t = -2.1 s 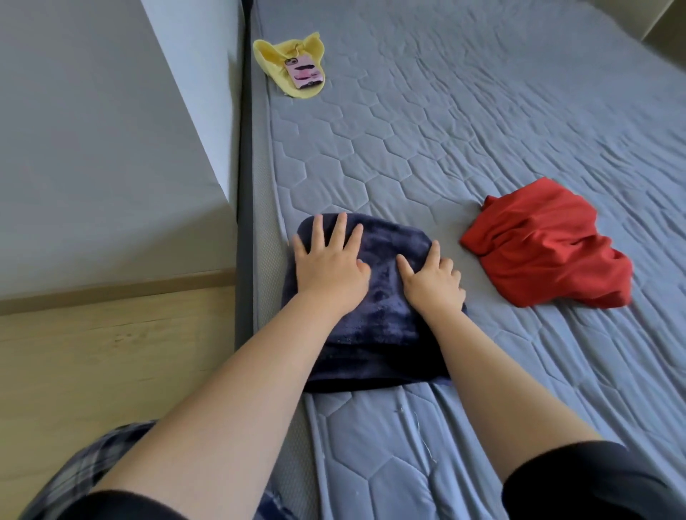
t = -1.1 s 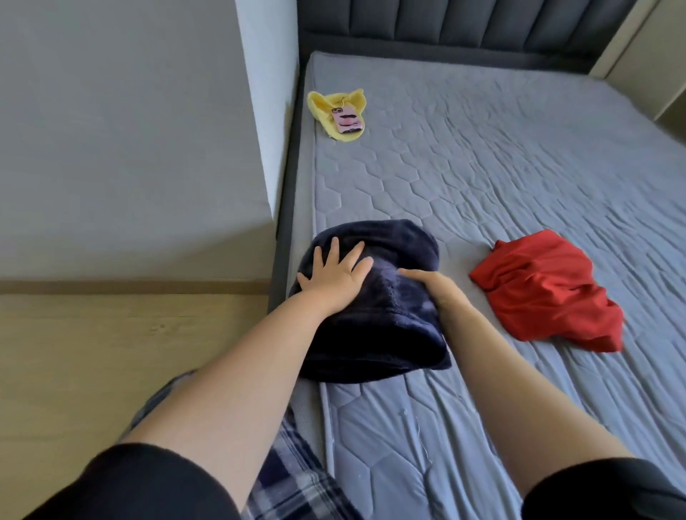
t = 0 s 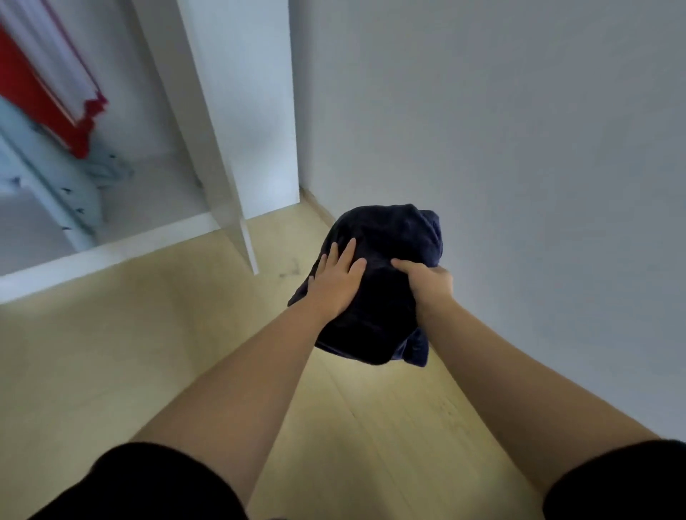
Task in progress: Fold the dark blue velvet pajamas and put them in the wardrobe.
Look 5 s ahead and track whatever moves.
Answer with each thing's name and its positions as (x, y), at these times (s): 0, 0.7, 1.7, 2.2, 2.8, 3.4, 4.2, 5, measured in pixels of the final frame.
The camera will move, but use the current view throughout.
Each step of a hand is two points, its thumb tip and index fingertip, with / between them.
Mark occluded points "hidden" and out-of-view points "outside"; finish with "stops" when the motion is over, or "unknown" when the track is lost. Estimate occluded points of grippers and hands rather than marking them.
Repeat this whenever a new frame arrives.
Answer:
dark blue velvet pajamas: (377, 285) outside outside outside outside outside outside hidden
left hand: (361, 257)/(351, 236) outside unknown
right hand: (389, 260)/(402, 263) outside outside outside outside outside outside outside

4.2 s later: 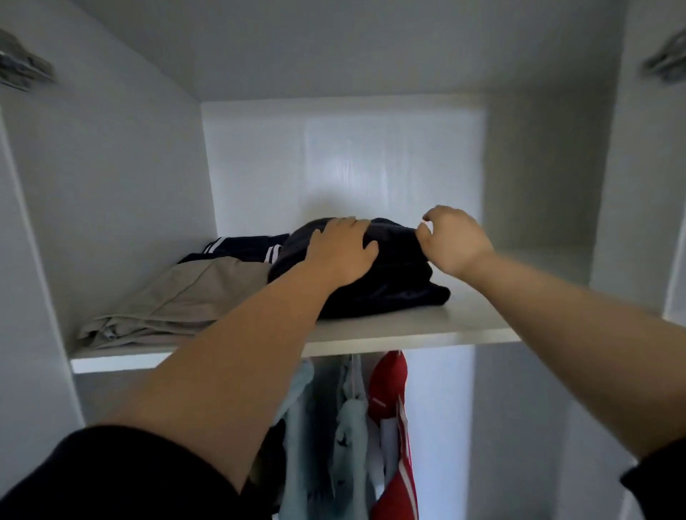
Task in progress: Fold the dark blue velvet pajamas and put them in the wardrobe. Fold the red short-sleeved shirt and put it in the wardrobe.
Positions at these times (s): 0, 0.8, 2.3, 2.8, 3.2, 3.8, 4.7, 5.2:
dark blue velvet pajamas: (370, 272) (457, 355) hidden hidden hidden hidden hidden hidden

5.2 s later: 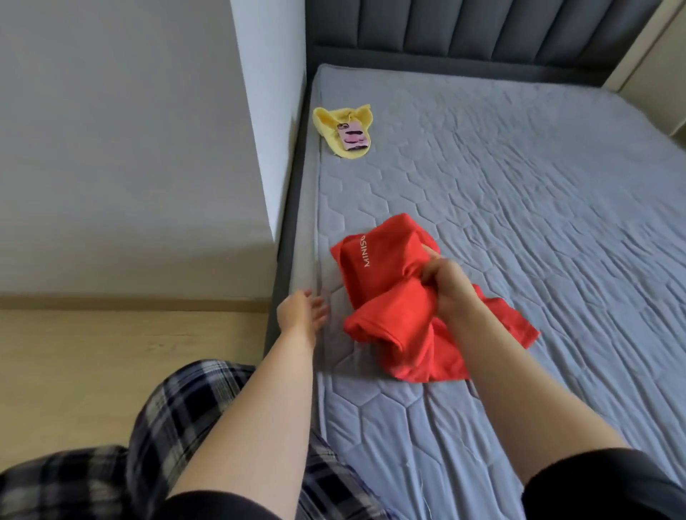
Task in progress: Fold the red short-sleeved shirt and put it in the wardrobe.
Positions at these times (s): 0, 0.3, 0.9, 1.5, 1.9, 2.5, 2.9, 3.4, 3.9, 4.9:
red short-sleeved polo shirt: (413, 306) (407, 308) (395, 313) (394, 331) (398, 319) (322, 168) (292, 44) (36, 6) outside hidden
left hand: (309, 296)/(318, 290) (292, 274)/(312, 274) (267, 285)/(255, 270) (364, 277)/(360, 251) (387, 230)/(389, 232) outside unknown

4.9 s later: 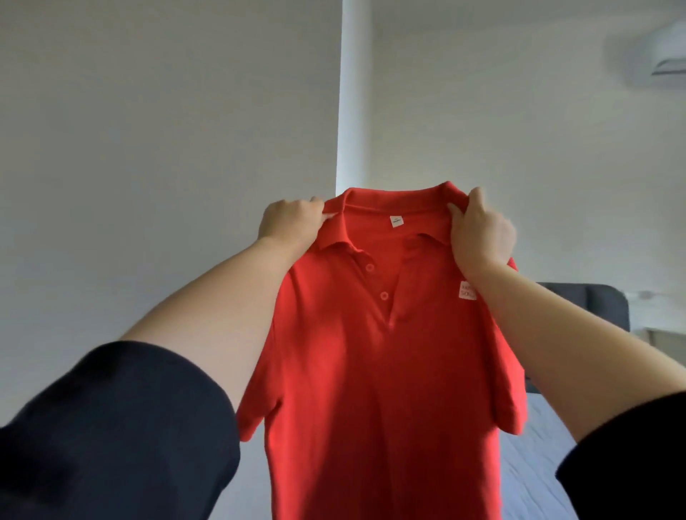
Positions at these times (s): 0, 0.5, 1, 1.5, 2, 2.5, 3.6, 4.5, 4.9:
red short-sleeved polo shirt: (386, 397) outside outside outside outside outside outside outside outside
left hand: (333, 209)/(307, 209) (389, 349)/(375, 356) (389, 475)/(382, 486) outside/(363, 513) outside outside outside outside outside
right hand: (457, 199)/(472, 208) (487, 344)/(505, 348) (468, 481)/(473, 493) outside outside outside outside outside outside

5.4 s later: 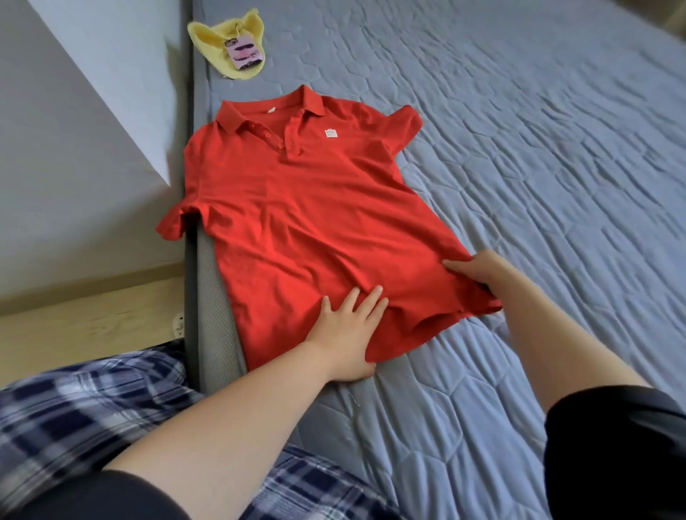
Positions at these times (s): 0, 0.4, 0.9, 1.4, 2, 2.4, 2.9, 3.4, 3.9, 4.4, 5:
red short-sleeved polo shirt: (327, 231) (329, 241) (329, 241) (336, 227) (337, 230) (335, 232) (338, 234) (331, 235) (332, 240) (355, 254) (350, 254)
left hand: (374, 357)/(382, 295) (364, 334)/(359, 348) (255, 278)/(245, 255) (175, 202)/(199, 218) (241, 185)/(244, 178) (243, 214)/(216, 180) (227, 209)/(227, 205) (244, 231)/(241, 229) (259, 195)/(257, 186) (327, 209)/(314, 181) (326, 213)/(315, 186)
right hand: (443, 266)/(466, 278) (413, 259)/(407, 227) (324, 242)/(330, 217) (247, 204)/(262, 178) (304, 155)/(285, 166) (271, 177)/(273, 179) (290, 179)/(296, 173) (303, 185)/(291, 183) (302, 177)/(292, 172) (396, 131)/(394, 154) (412, 115)/(409, 114)

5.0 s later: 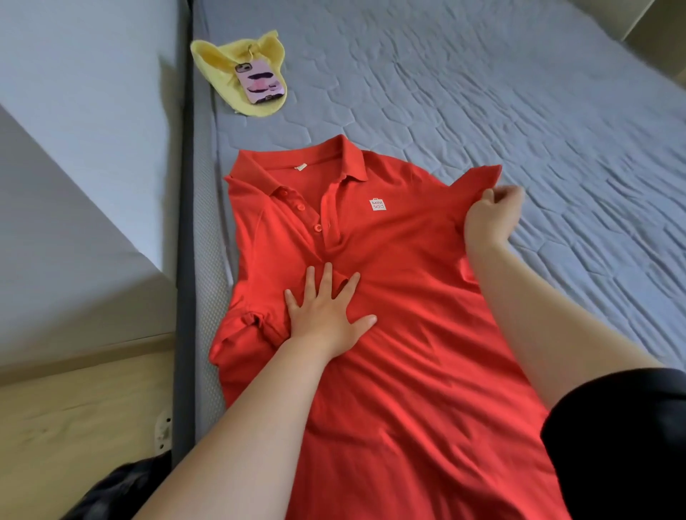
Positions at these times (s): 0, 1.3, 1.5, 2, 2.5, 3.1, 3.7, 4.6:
red short-sleeved polo shirt: (381, 338) (364, 324) (372, 325) (373, 322) (358, 317) (348, 313) (389, 354) (385, 366)
left hand: (374, 313)/(355, 270) (376, 256)/(382, 226) (388, 252)/(392, 247) (386, 245)/(381, 249) (315, 202)/(317, 195) (244, 188)/(228, 175) (288, 287)/(284, 284) (329, 330)/(309, 319)
right hand: (494, 196)/(493, 195) (420, 268)/(428, 226) (436, 260)/(435, 247) (451, 267)/(442, 254) (396, 238)/(394, 248) (384, 181)/(390, 160) (469, 230)/(443, 218) (420, 296)/(404, 283)

